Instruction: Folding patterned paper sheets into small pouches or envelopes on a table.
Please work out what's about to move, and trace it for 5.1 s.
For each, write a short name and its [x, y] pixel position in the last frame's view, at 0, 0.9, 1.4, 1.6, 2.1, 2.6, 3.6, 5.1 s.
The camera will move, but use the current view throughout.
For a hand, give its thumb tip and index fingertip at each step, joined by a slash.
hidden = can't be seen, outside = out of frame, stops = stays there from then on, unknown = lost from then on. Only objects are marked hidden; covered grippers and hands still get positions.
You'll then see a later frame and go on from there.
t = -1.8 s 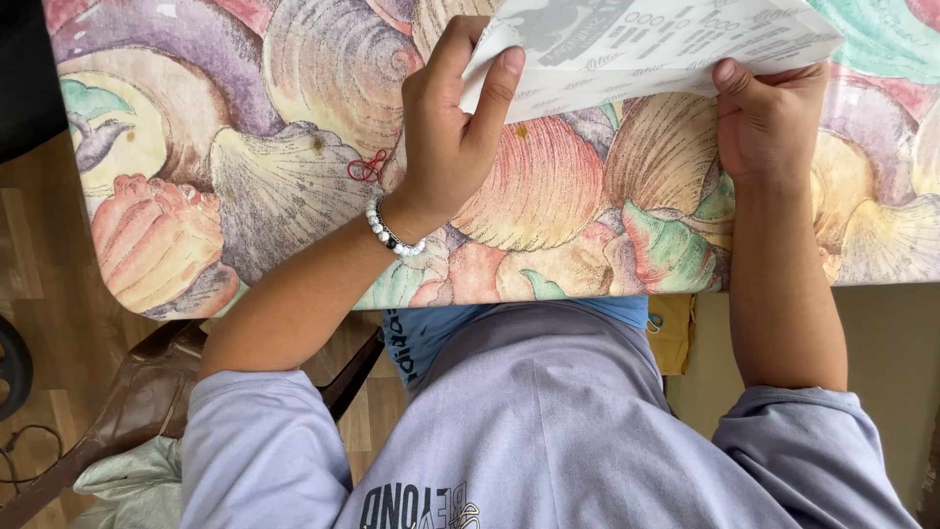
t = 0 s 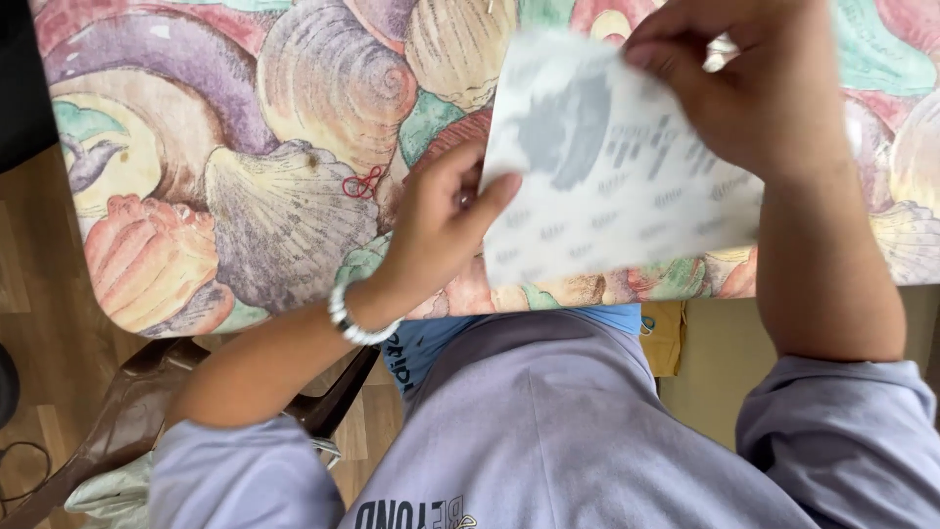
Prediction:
white patterned paper sheet: [639, 154] [606, 188] [610, 160] [646, 145] [676, 158] [647, 157] [636, 181] [618, 198]
left hand: [519, 182]/[507, 163] [487, 103]/[488, 109] [530, 169]/[485, 100] [550, 206]/[527, 176] [522, 230]/[519, 213] [499, 245]/[504, 220] [493, 246]/[502, 234] [494, 245]/[499, 237]
right hand: [633, 42]/[639, 61] [547, 102]/[544, 107] [597, 66]/[595, 81] unknown

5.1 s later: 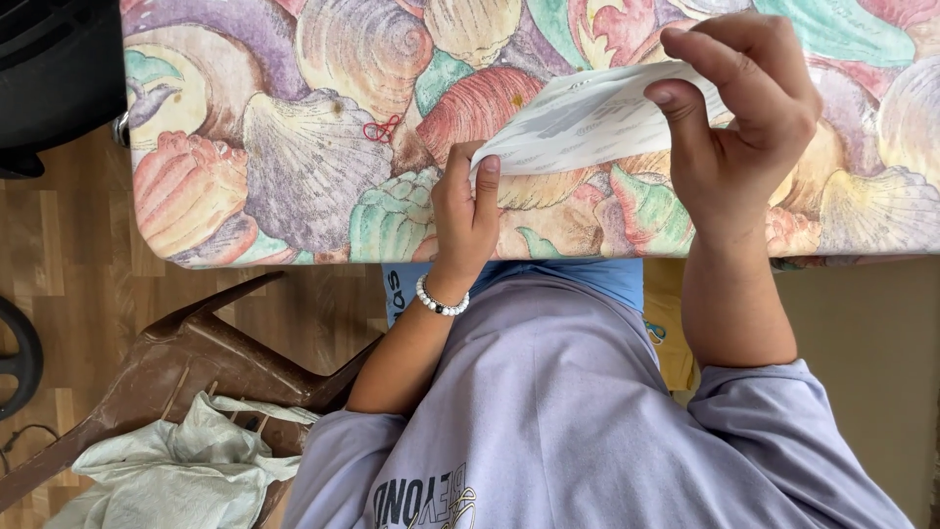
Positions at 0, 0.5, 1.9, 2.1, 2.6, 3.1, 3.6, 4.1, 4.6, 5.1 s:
white patterned paper sheet: [602, 118] [591, 124] [603, 143] [601, 144] [601, 147] [604, 152] [604, 154] [608, 157] stops
left hand: [489, 162]/[496, 164] [491, 168]/[497, 171] [482, 63]/[485, 83] [485, 59]/[479, 86] [491, 69]/[490, 80] [506, 63]/[495, 92] [505, 59]/[500, 88] [498, 62]/[494, 85] [500, 126]/[535, 82] [520, 130]/[528, 88]
right hand: [657, 83]/[668, 35] [641, 55]/[634, 67] [560, 65]/[559, 70] [561, 62]/[557, 71] [571, 72]/[564, 72] [581, 79]/[594, 101] [589, 82]/[596, 106] [542, 89]/[565, 99] [557, 89]/[570, 101] [566, 79]/[574, 93]

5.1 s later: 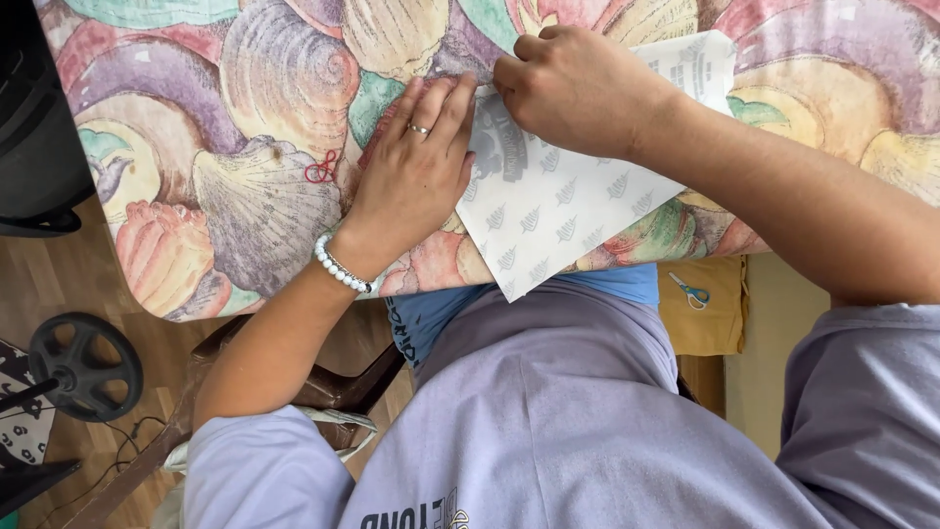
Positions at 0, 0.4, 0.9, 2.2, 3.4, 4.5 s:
left hand: [472, 150]/[472, 103] [472, 134]/[473, 81] [470, 133]/[479, 103] [509, 147]/[515, 73] [502, 154]/[519, 82] [515, 133]/[554, 65]
right hand: [517, 81]/[532, 93] [526, 88]/[539, 101] [582, 75]/[562, 72] [708, 31]/[691, 40] [733, 50]/[712, 72] [718, 42]/[712, 70]

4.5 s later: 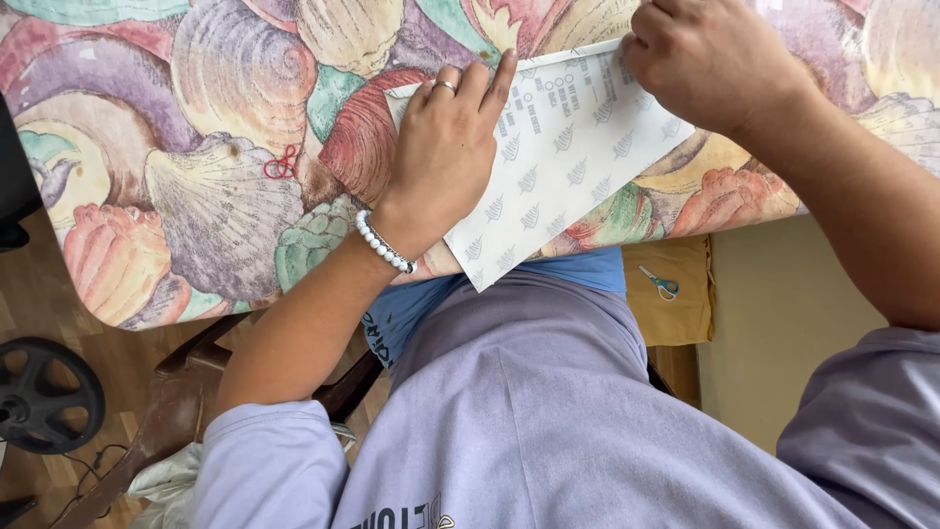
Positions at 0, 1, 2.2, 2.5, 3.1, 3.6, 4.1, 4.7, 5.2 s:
white patterned paper sheet: [543, 147] [544, 147] [560, 138] [574, 139] [567, 139] [586, 161] [538, 169] [509, 135] [525, 133]
left hand: [478, 123]/[511, 53] [517, 141]/[509, 67] [557, 118]/[555, 44] [565, 124]/[558, 43] [562, 121]/[552, 39] [560, 123]/[547, 104] [406, 172]/[371, 72] [398, 120]/[401, 109] [406, 152]/[411, 142]
right hand: [666, 31]/[663, 58] [631, 55]/[556, 44] [733, 35]/[649, 14] [646, 49]/[575, 43] [822, 30]/outside [751, 138]/[797, 80] [616, 122]/[569, 57] [520, 123]/[496, 75] [454, 256]/[445, 221]

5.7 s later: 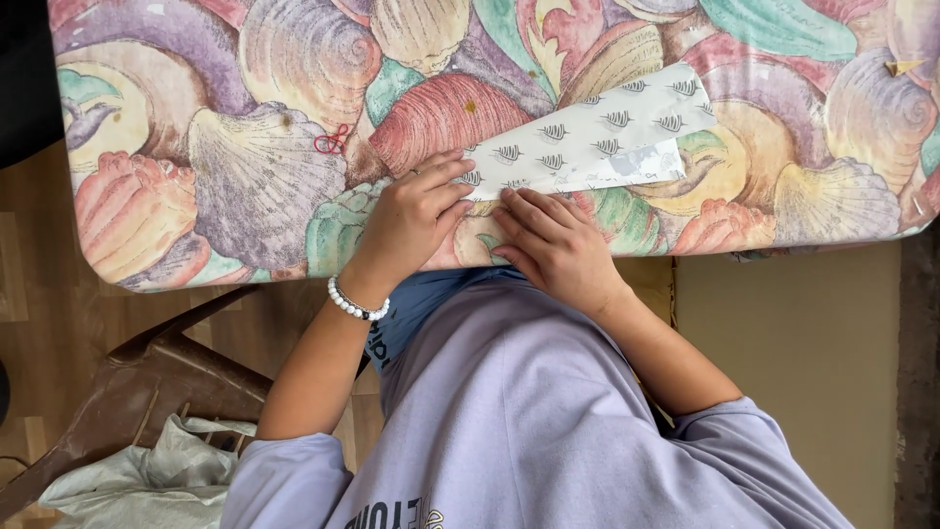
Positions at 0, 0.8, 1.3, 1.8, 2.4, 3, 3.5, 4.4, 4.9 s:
left hand: [472, 199]/[472, 192] [462, 199]/[462, 200] [464, 199]/[460, 201] [462, 198]/[468, 196] [463, 199]/[462, 199] [467, 203]/[488, 177] [471, 202]/[481, 185] [472, 205]/[493, 194] [482, 204]/[492, 200]
right hand: [494, 244]/[494, 213] [536, 186]/[533, 181] [543, 190]/[536, 186] [524, 187]/[522, 191] [567, 187]/[564, 188] [516, 188]/[512, 142] [635, 119]/[642, 88] [639, 173]/[617, 171] [652, 173]/[630, 171]

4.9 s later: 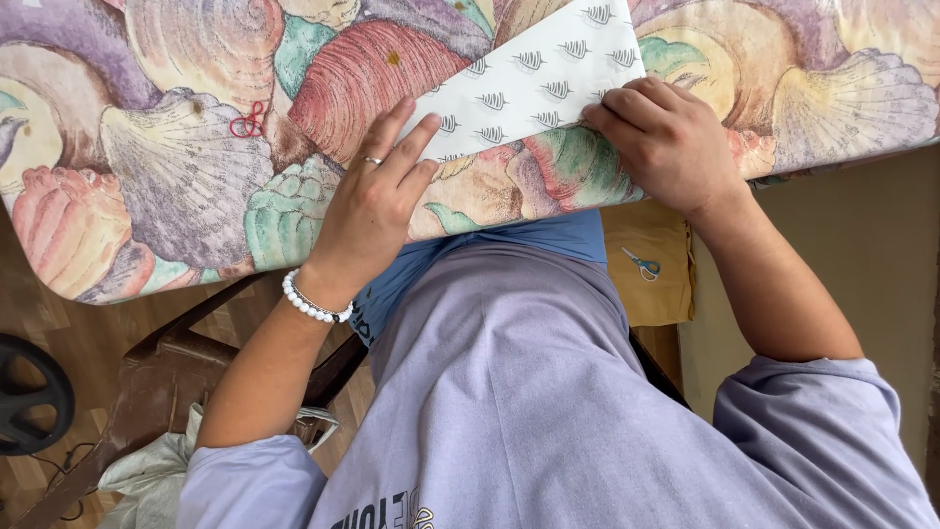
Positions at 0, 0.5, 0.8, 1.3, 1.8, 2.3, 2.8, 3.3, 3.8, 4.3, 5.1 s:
white patterned paper sheet: [532, 85] [529, 84] [526, 85] [526, 83] [511, 60] [521, 85] [523, 77] [519, 78] stops
left hand: [423, 171]/[434, 165] [412, 166]/[430, 149] [410, 172]/[427, 156] [419, 169]/[415, 175] [424, 157]/[429, 160] [420, 158]/[418, 168] [424, 150]/[443, 125] [531, 139]/[556, 105] [526, 151]/[557, 106] [526, 143]/[545, 121] [528, 143]/[540, 121]
right hand: [619, 107]/[593, 108] [610, 108]/[596, 103] [618, 104]/[601, 99] [613, 104]/[602, 104] [475, 128]/[457, 70] [600, 24]/[602, 3] [596, 111]/[577, 112] [575, 119]/[591, 128] [582, 120]/[585, 125] [582, 117]/[594, 132] [579, 115]/[585, 128]

